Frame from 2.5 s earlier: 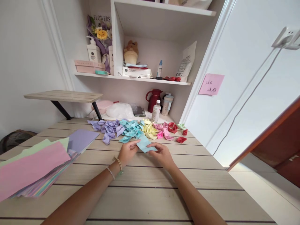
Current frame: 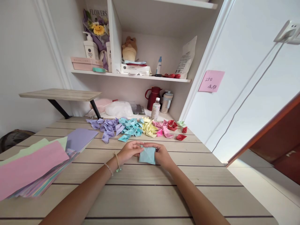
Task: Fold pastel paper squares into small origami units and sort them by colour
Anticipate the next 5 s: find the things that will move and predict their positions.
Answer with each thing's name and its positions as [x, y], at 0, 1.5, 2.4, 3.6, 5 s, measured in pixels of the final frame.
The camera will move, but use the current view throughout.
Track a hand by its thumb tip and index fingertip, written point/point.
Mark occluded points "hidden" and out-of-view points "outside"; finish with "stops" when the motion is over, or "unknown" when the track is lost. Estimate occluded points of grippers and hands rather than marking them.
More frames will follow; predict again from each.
light blue origami paper: [148, 156] [145, 144] [145, 147] [147, 146] [144, 146]
left hand: [144, 149]/[144, 145] [141, 145]/[139, 139] [141, 146]/[140, 143] [141, 145]/[140, 140] [143, 148]/[142, 145]
right hand: [149, 153]/[144, 147] [149, 148]/[149, 140] [151, 146]/[153, 138] [152, 146]/[153, 141] [148, 149]/[145, 145]

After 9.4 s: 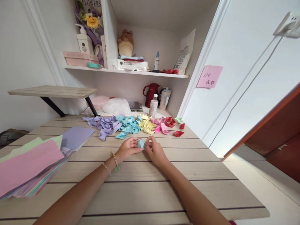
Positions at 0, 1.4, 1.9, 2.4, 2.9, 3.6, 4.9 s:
left hand: [143, 150]/[142, 141] [140, 148]/[143, 145] [141, 147]/[143, 145] [140, 144]/[140, 138] [142, 147]/[140, 143] [142, 146]/[140, 144] [143, 149]/[142, 145]
right hand: [147, 145]/[145, 143] [145, 148]/[144, 148] [144, 149]/[142, 149] [147, 145]/[145, 145] [144, 146]/[143, 144] [141, 149]/[142, 145] [147, 144]/[145, 141]

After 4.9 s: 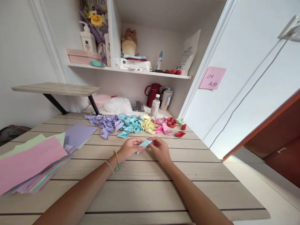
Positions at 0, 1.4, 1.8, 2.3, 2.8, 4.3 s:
left hand: [145, 149]/[144, 144] [146, 147]/[147, 143] [146, 147]/[147, 146] [147, 147]/[151, 141] [145, 145]/[145, 147] [129, 132]/[141, 138]

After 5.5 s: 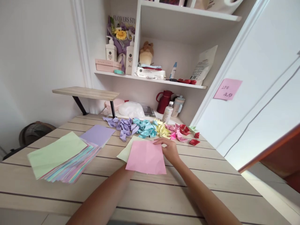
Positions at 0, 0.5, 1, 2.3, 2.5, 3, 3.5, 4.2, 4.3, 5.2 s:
pink paper square: [146, 157] [151, 152] [169, 152] [158, 137] [159, 138] [157, 136] [156, 136] [158, 140] stops
pale green paper square: [126, 152] [134, 156] [127, 158] stops
left hand: [161, 140]/[163, 139] [160, 143]/[162, 140] [162, 145]/[158, 136] [154, 140]/[147, 137] [154, 139]/[146, 135] [160, 146]/[157, 139] [158, 142]/[151, 133] [157, 142]/[155, 139] stops
right hand: [159, 145]/[156, 144] [163, 151]/[158, 150] [177, 141]/[173, 141] [166, 141]/[164, 142] [166, 141]/[164, 140] [164, 146]/[161, 138] [165, 143]/[165, 138] [165, 150]/[163, 139] [165, 149]/[162, 142] [167, 143]/[163, 142]

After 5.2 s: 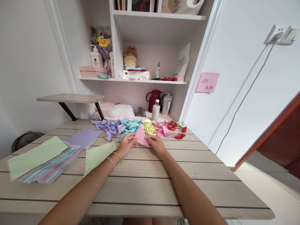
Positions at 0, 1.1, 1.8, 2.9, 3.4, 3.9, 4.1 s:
pink paper square: [141, 137] [141, 144] [137, 146] [144, 141] [141, 140] [139, 139] [139, 142]
right hand: [146, 138]/[144, 139] [144, 143]/[141, 139] [142, 147]/[139, 143] [148, 137]/[149, 135] [144, 141]/[144, 136] [144, 141]/[141, 143] [142, 142]/[139, 145]

